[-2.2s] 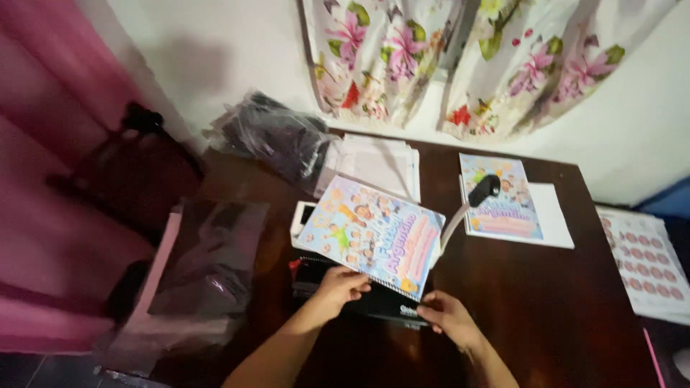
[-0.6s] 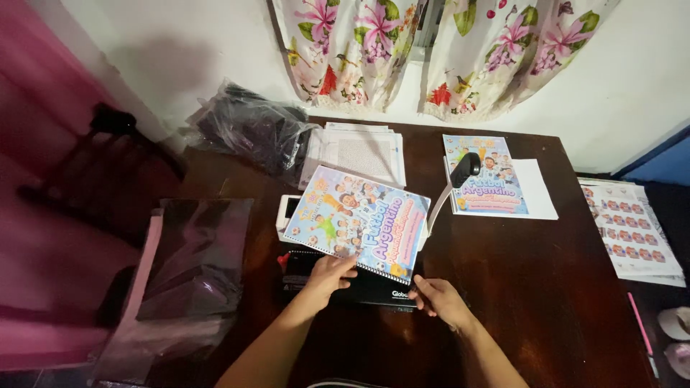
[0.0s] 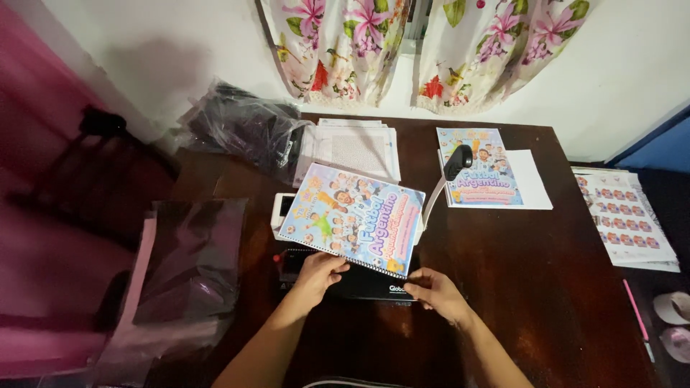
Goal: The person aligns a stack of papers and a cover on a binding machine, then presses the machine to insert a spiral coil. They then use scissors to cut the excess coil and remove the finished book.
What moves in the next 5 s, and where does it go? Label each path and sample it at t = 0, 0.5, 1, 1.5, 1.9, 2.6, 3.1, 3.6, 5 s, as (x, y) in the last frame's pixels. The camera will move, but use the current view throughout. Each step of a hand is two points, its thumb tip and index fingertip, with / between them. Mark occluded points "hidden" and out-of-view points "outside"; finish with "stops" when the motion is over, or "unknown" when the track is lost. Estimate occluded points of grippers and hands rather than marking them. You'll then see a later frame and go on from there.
right hand: (407, 281)/(408, 284) (407, 283)/(409, 286) (407, 283)/(408, 287) (413, 276)/(413, 281) (412, 282)/(414, 283) (418, 271)/(415, 288) (414, 281)/(415, 279) (415, 285)/(418, 282) (421, 270)/(418, 291)

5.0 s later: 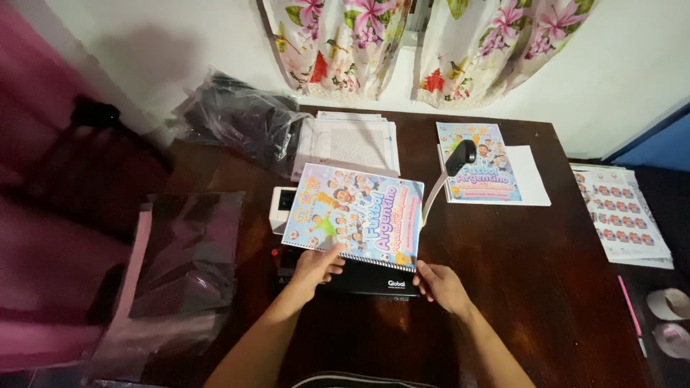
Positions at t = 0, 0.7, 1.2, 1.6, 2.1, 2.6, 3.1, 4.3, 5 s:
right hand: (419, 262)/(417, 283) (415, 273)/(418, 277) (417, 269)/(418, 283) (419, 265)/(416, 283) (418, 264)/(420, 278) (419, 260)/(415, 269) (418, 270)/(418, 275) (418, 271)/(417, 279) (421, 273)/(419, 284)

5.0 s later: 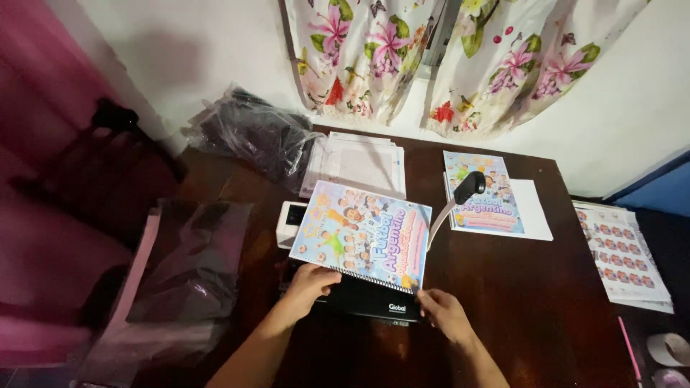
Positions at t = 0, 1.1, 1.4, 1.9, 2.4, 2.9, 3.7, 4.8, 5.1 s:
left hand: (338, 273)/(337, 269) (331, 259)/(329, 269) (330, 263)/(330, 267) (328, 263)/(327, 269) (327, 265)/(329, 264) (324, 263)/(325, 265) (324, 266)/(325, 266) (326, 261)/(326, 261) (322, 256)/(321, 267)

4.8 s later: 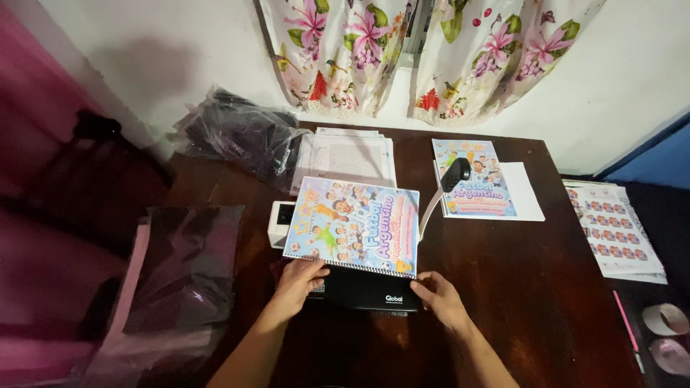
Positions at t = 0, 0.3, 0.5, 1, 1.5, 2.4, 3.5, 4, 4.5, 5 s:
left hand: (319, 260)/(319, 260) (315, 256)/(316, 267) (315, 262)/(316, 260) (316, 260)/(318, 260) (315, 256)/(313, 264) (310, 258)/(310, 269) (313, 258)/(315, 263) (314, 257)/(316, 265) (312, 261)/(313, 259) (306, 264)/(309, 258)

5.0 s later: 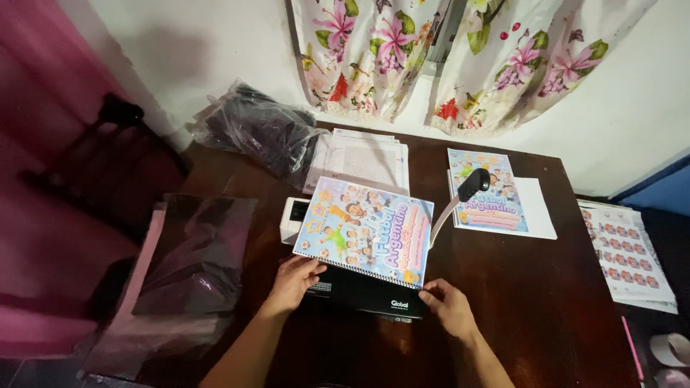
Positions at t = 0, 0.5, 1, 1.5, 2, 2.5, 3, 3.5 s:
right hand: (420, 291)/(423, 291) (424, 286)/(423, 297) (422, 285)/(420, 293) (423, 285)/(422, 277) (424, 281)/(424, 275) (423, 285)/(425, 273) (425, 276)/(428, 270) (428, 276)/(430, 280)

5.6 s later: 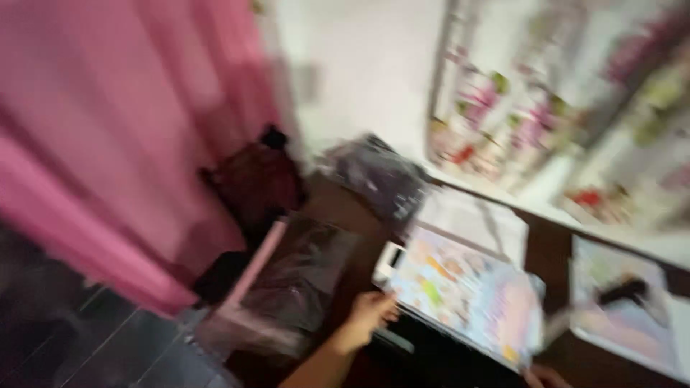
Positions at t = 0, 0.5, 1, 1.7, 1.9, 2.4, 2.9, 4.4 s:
colorful Futbol Argentino book: (461, 295) (457, 288) (463, 294) (459, 295) (460, 296) (458, 297) (456, 296) (504, 387)
black spiral coil: (453, 335) (441, 327) (446, 332) (443, 334) (442, 333) (439, 334) (436, 334) (501, 341)
left hand: (394, 298)/(394, 306) (388, 296)/(388, 298) (392, 294)/(393, 296) (393, 294)/(393, 299) (395, 295)/(397, 296) (380, 285)/(387, 288) (387, 287)/(392, 290) (491, 359)/(488, 335)
right hand: (525, 375)/(527, 368) (519, 375)/(519, 367) (522, 379)/(524, 373) (519, 380)/(518, 376) (513, 384)/(521, 374) outside/(518, 381) (509, 386)/(517, 384) (531, 382)/(543, 379)

